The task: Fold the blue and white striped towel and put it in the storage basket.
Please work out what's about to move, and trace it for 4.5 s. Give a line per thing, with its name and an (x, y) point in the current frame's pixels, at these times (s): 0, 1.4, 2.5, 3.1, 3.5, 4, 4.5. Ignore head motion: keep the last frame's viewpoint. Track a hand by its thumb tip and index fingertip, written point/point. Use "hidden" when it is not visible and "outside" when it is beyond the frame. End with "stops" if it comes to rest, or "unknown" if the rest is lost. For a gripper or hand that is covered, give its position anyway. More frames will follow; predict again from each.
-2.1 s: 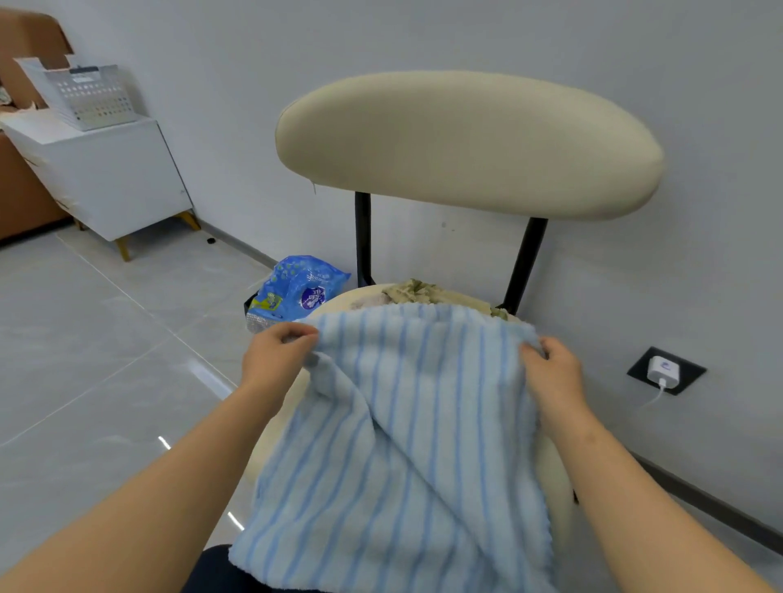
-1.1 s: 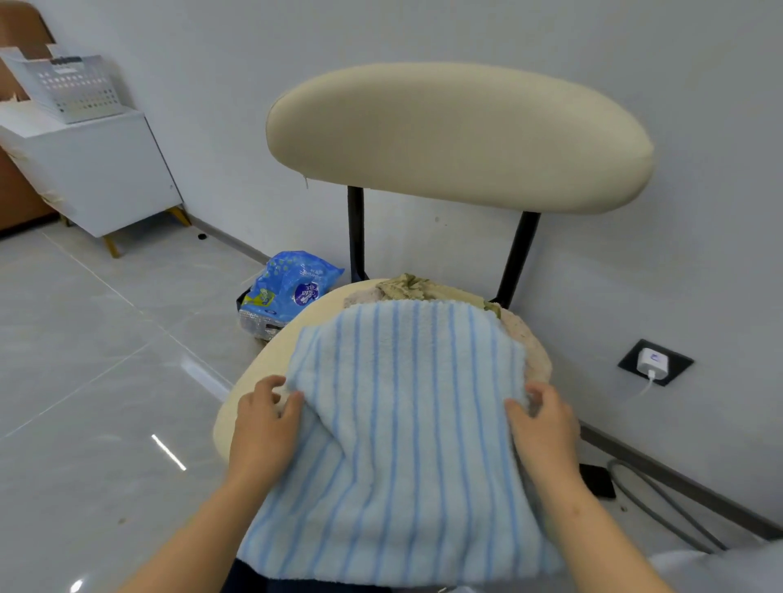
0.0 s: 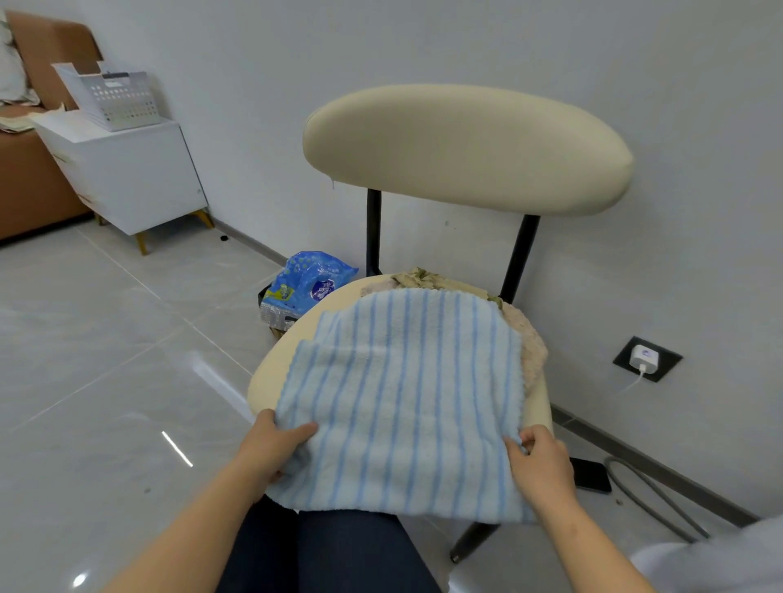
blue and white striped towel: (406, 407) (404, 396) (432, 228) (441, 265) (403, 322) (395, 314) (403, 287)
left hand: (314, 421)/(293, 426) (273, 425)/(273, 420) (256, 113)/(256, 120) (255, 120)/(244, 112) (248, 206)/(243, 195) (245, 202)/(243, 195) (235, 153)/(227, 139)
right hand: (504, 437)/(515, 447) (512, 461)/(512, 461) (626, 161)/(662, 151) (655, 138)/(658, 132) (610, 216)/(617, 204) (589, 229)/(600, 211) (594, 217)/(596, 175)

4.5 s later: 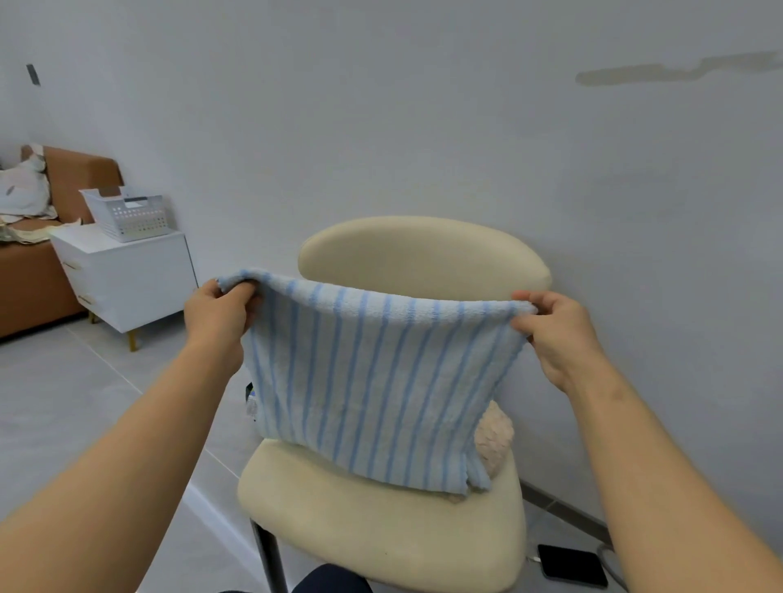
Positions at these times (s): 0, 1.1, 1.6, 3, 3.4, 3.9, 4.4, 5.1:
blue and white striped towel: (377, 381) (405, 321) (407, 361) (404, 394) (403, 376) (384, 483) (385, 514) (386, 514)
left hand: (251, 286)/(248, 279) (287, 237)/(273, 227) (279, 347)/(267, 340) (369, 410)/(349, 377) (348, 383)/(359, 362) (308, 520)/(339, 484) (313, 481)/(276, 451) (315, 457)/(314, 428)
right hand: (514, 323)/(511, 294) (550, 238)/(542, 238) (565, 357)/(554, 368) (426, 403)/(443, 381) (448, 387)/(436, 374) (455, 537)/(425, 515) (453, 489)/(485, 474) (463, 473)/(473, 445)

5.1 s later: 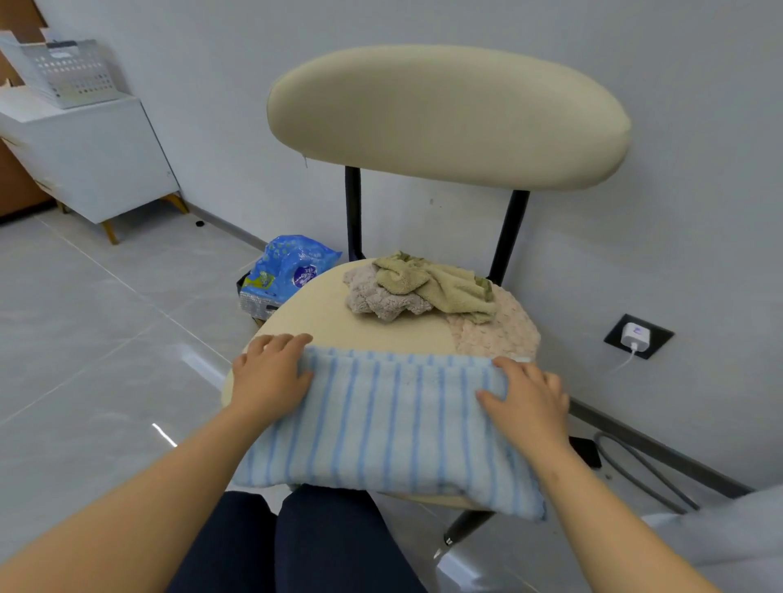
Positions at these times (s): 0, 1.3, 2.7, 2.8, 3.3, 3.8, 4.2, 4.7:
blue and white striped towel: (391, 424) (404, 416) (398, 397) (396, 397) (386, 405) (397, 419) stops
left hand: (308, 364)/(305, 331) (318, 337)/(321, 329) (385, 381)/(379, 341) (392, 389)/(384, 351) (380, 361)/(366, 329) (377, 391)/(370, 379) (366, 369)/(360, 384) (363, 371)/(360, 386)
right hand: (482, 383)/(495, 352) (521, 367)/(521, 364) (434, 380)/(450, 349) (414, 390)/(424, 354) (423, 387)/(425, 361) (461, 422)/(494, 430) (467, 433)/(497, 434) (456, 430)/(467, 456)

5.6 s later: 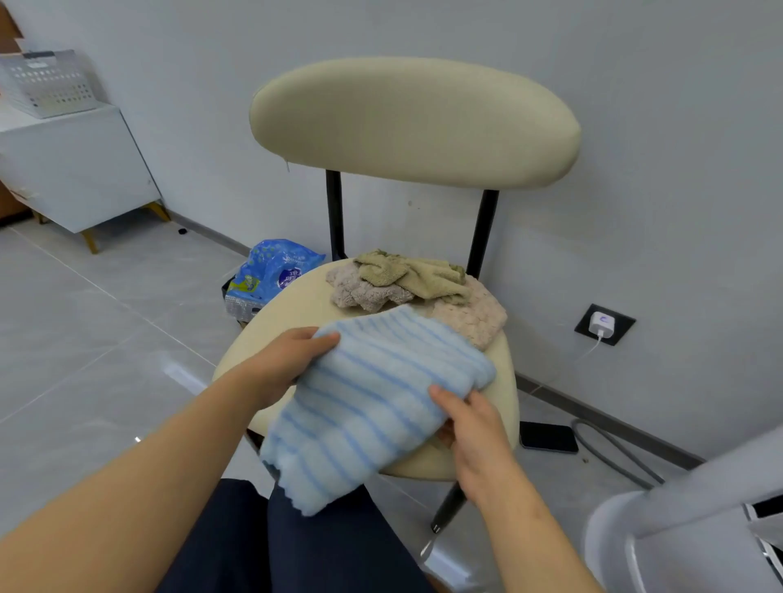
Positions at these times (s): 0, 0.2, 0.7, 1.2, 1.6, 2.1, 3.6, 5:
blue and white striped towel: (373, 397) (387, 362) (380, 389) (376, 398) (371, 370) (373, 365) (374, 377) (365, 405)
left hand: (340, 333)/(351, 342) (327, 289)/(339, 300) (306, 256)/(326, 277) (348, 366)/(339, 349) (334, 351)/(321, 352) (325, 336)/(314, 334) (366, 349)/(363, 322) (340, 388)/(334, 386)
right hand: (427, 385)/(428, 372) (445, 324)/(440, 307) (465, 291)/(458, 290) (406, 366)/(410, 354) (403, 350)/(410, 359) (419, 345)/(409, 340) (382, 353)/(393, 323) (402, 398)/(409, 380)

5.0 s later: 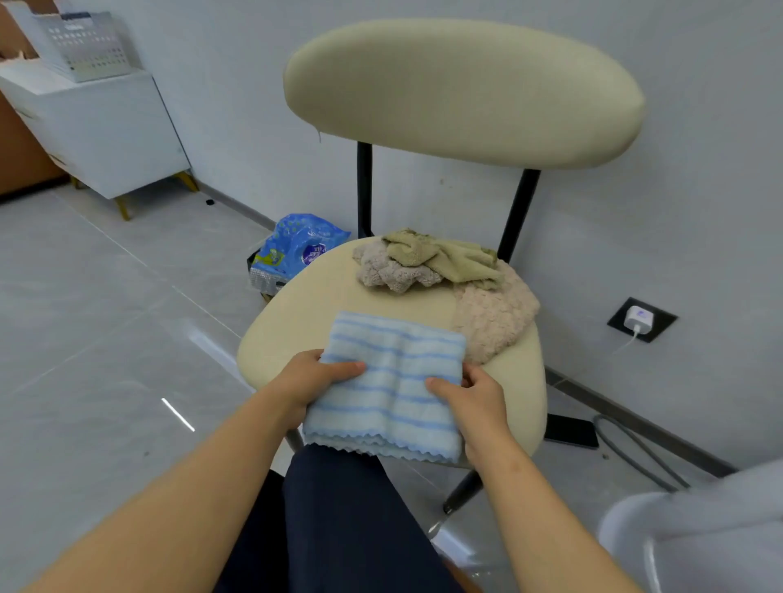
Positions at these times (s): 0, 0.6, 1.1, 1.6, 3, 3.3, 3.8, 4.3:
blue and white striped towel: (389, 386) (305, 262) (193, 31) outside outside outside outside outside
left hand: (365, 367)/(359, 365) (283, 259)/(288, 268) (169, 77)/(178, 93) (2, 10)/(16, 29) outside outside outside (43, 8)/(53, 17)
right hand: (428, 382)/(436, 365) (355, 283)/(365, 269) (279, 105)/(283, 107) (111, 41)/(119, 49) outside outside outside/(68, 1) (53, 18)/(56, 10)

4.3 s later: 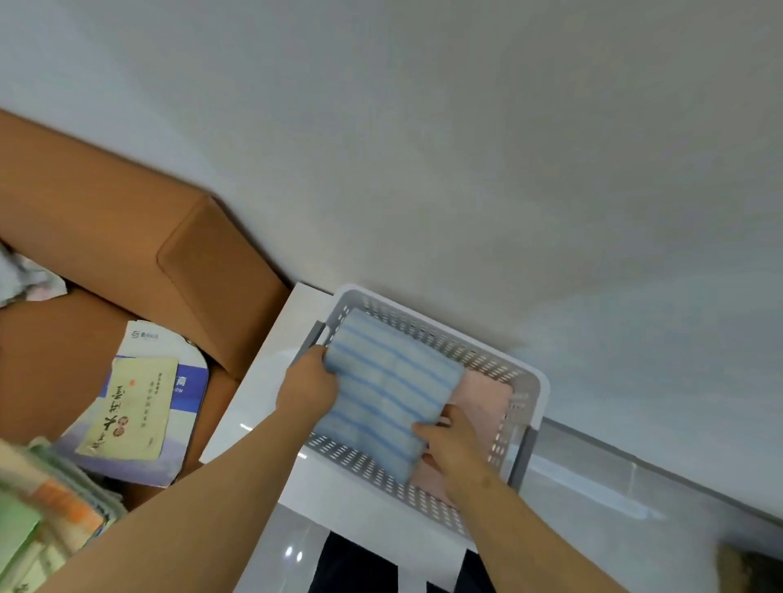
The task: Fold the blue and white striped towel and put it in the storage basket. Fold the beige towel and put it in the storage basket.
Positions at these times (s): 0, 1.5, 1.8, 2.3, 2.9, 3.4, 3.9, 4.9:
blue and white striped towel: (385, 391) (385, 385) (377, 394) (387, 509) hidden hidden hidden hidden
left hand: (325, 364)/(330, 353) (367, 409)/(383, 337) (381, 391)/(383, 349) outside/(691, 567) unknown
right hand: (413, 430)/(420, 414) (393, 418)/(410, 354) (392, 406)/(423, 365) outside unknown

